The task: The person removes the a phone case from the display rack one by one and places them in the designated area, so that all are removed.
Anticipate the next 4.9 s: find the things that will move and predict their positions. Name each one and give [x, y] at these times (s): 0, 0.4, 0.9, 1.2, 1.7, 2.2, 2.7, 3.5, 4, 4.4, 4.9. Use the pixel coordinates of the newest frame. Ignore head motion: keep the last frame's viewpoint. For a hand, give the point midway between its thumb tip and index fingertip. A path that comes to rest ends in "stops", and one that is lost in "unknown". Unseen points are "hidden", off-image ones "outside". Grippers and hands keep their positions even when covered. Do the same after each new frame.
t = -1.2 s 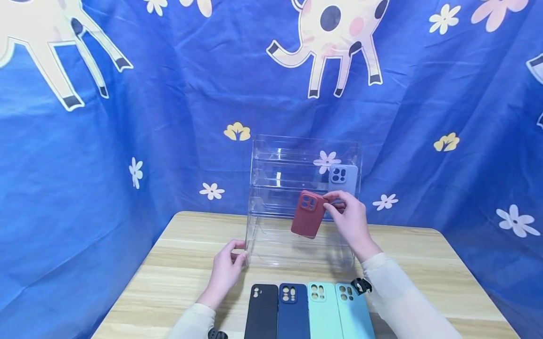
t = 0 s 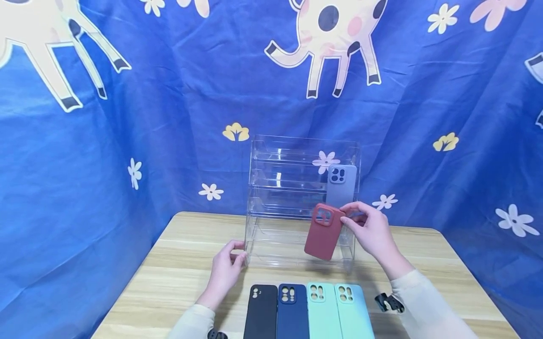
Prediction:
dark red phone case: [324, 232] [341, 243] [359, 259] [372, 273] [387, 292] [389, 306] [386, 313] stops
right hand: [328, 214] [344, 223] [360, 238] [372, 249] [387, 266] [383, 277] [376, 285] [370, 289] [358, 250] [355, 231] [349, 207]

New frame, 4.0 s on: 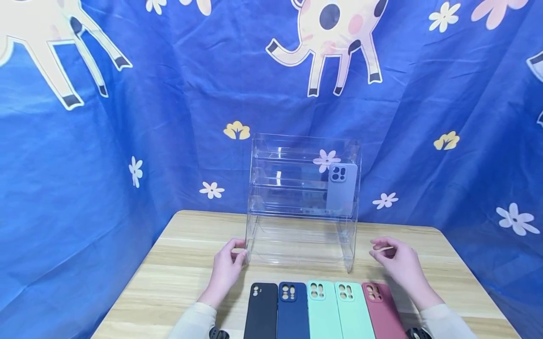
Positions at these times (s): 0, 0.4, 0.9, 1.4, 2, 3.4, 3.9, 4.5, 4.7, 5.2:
lavender phone case: [342, 188] [342, 188] [342, 188] [342, 188] [342, 188] [341, 188] [338, 186] [345, 204] [346, 217] [360, 236]
right hand: [358, 248] [355, 229] [350, 206] [344, 185] [343, 170] [348, 173] [346, 174] [350, 189] [350, 198] [362, 215]

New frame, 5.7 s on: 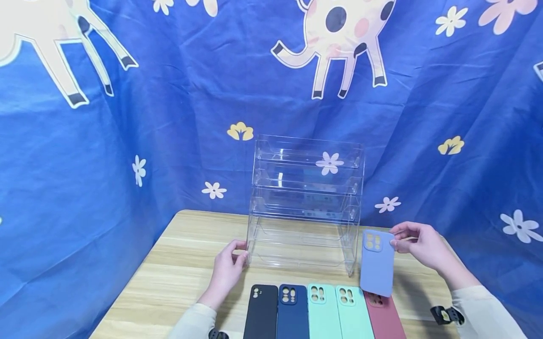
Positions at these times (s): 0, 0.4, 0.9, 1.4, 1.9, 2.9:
lavender phone case: [378, 263] [399, 279] [412, 299] [419, 308] [418, 314] [413, 317]
right hand: [377, 240] [396, 254] [410, 270] [417, 281] [412, 287] [399, 294]

